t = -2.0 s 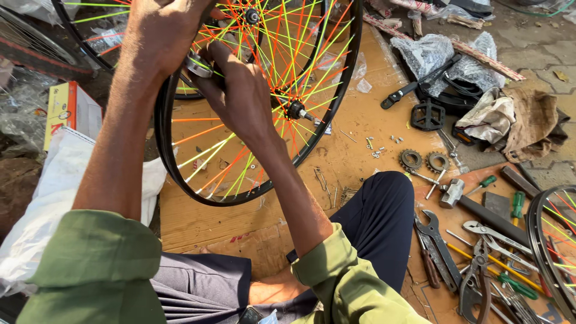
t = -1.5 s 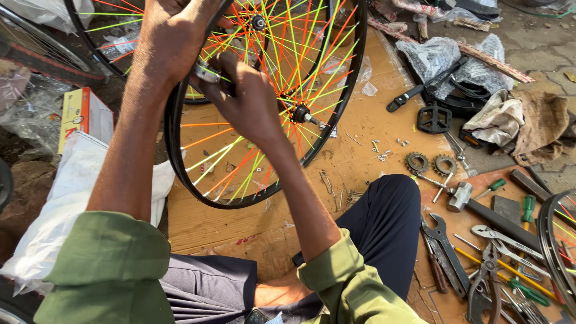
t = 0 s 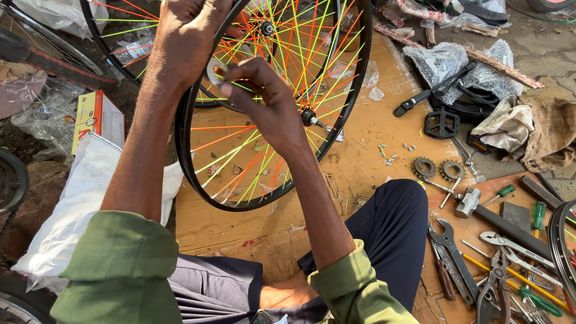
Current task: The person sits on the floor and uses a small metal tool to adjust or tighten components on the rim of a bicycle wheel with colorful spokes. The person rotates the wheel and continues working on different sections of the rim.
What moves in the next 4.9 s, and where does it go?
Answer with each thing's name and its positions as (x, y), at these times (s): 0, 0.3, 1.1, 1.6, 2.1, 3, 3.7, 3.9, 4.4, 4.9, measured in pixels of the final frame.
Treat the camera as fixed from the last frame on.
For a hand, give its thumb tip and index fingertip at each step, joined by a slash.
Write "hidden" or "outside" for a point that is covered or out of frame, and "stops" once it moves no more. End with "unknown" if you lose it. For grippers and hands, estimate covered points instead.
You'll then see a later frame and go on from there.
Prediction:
small round metal spoke wrench: (217, 71) (215, 78) (224, 76) (238, 54) (236, 56) (236, 57) (229, 55) (231, 55) (228, 57) (259, 68)
left hand: outside/(241, 2) outside/(240, 3) outside outside outside/(242, 2) outside/(242, 8) outside/(241, 6) (232, 3)/(236, 10) (229, 4)/(236, 4) (246, 30)/(240, 11)
right hand: (223, 90)/(228, 77) (212, 95)/(224, 70) (215, 95)/(233, 80) (234, 71)/(232, 55) (222, 56)/(226, 54) (223, 63)/(230, 58) (234, 73)/(239, 62) (221, 64)/(233, 41) (227, 73)/(240, 61) (247, 82)/(268, 63)

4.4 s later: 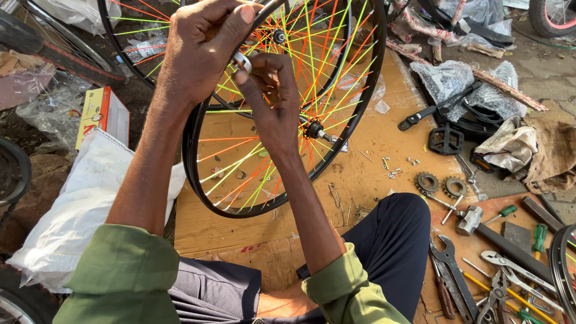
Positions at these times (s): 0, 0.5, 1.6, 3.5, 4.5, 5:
small round metal spoke wrench: (241, 62) (272, 75) hidden (221, 110) (225, 115) (225, 117)
left hand: (248, 11)/(254, 11) (263, 37)/(257, 19) (236, 75)/(219, 47) outside/(259, 14) outside/(261, 6) outside/(264, 6)
right hand: (239, 78)/(253, 66) (259, 87)/(281, 71) (241, 118)/(248, 95) (229, 122)/(235, 111) (223, 123)/(229, 102) (221, 127)/(224, 108)

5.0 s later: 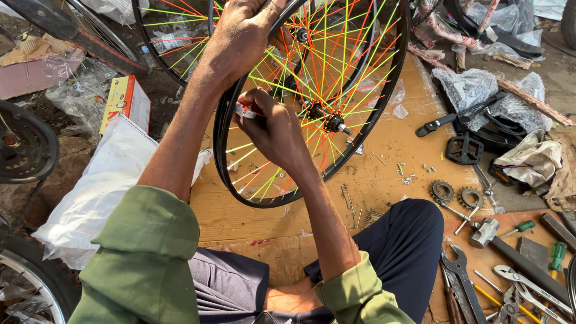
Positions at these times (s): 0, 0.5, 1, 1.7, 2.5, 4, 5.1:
small round metal spoke wrench: (245, 112) (251, 99) (254, 84) (251, 89) (252, 86) (258, 81) (372, 83)
left hand: outside/(292, 4) outside/(279, 6) (281, 3)/(284, 14) (279, 4)/(287, 10) (277, 4)/(284, 13) (282, 5)/(292, 8) (318, 13)/(337, 24)
right hand: (241, 121)/(245, 103) (259, 106)/(269, 93) (248, 99)/(256, 60) (243, 103)/(254, 75) (243, 96)/(257, 73) (265, 81)/(263, 72) (387, 89)/(369, 91)

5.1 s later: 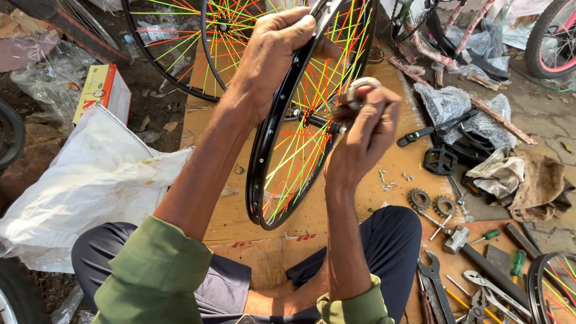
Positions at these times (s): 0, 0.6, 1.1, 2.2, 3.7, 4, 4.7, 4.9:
black bicycle wheel with neon spokes: (308, 117) (314, 118) (321, 119) (308, 112) hidden (308, 112) stops
small round metal spoke wrench: (362, 91) (364, 77) (343, 69) (291, 84) (271, 68) (267, 68) (268, 66) (266, 71)
left hand: (315, 18)/(332, 31) (325, 22)/(347, 30) (337, 23)/(357, 29) (283, 11)/(296, 13) unknown
right hand: (377, 97)/(359, 98) (370, 72)/(381, 70) (363, 48)/(372, 60) (280, 92)/(293, 70) (262, 80)/(274, 59) (270, 77)/(280, 62) (259, 82)/(276, 59) (257, 80)/(271, 61)

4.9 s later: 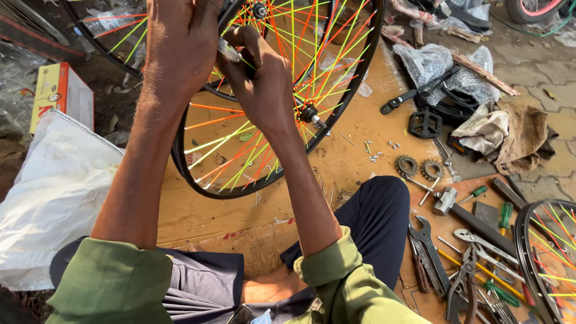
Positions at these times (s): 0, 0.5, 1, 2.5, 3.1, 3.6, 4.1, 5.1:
small round metal spoke wrench: (229, 51) (234, 48) (235, 46) (238, 50) (238, 45) (239, 49) (241, 49) (243, 27)
left hand: outside outside outside outside outside outside outside outside/(218, 13)
right hand: (220, 62)/(232, 39) (227, 66)/(236, 43) (228, 67)/(246, 44) (227, 68)/(239, 55) (237, 51)/(246, 50) (231, 69)/(245, 56) (250, 42)/(251, 56) (239, 42)/(247, 4)

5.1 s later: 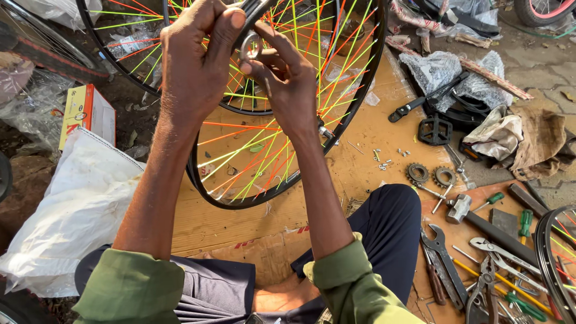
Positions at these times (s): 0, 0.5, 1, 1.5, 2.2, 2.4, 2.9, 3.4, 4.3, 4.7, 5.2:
black bicycle wheel with neon spokes: (290, 104) (288, 103) (289, 102) (287, 102) (286, 102) (286, 106) (302, 106) (296, 106) (286, 105) stops
small round metal spoke wrench: (251, 46) (245, 49) (243, 46) (244, 52) (255, 55) (269, 57) (242, 103) (233, 107) (222, 109) (218, 106) (220, 111)
left hand: (236, 14)/(227, 35) (234, 17)/(220, 40) (235, 14)/(215, 41) (231, 19)/(220, 42) (232, 21)/(215, 46) (228, 27)/(212, 54) (206, 111)/(203, 93) unknown
right hand: (248, 60)/(254, 24) (242, 58)/(250, 41) (234, 58)/(247, 39) (240, 59)/(249, 43) (247, 70)/(267, 54) (260, 70)/(281, 41) (235, 104)/(233, 84) (226, 117)/(237, 97) (211, 118)/(220, 96) (220, 117)/(233, 102) (214, 117)/(230, 102)

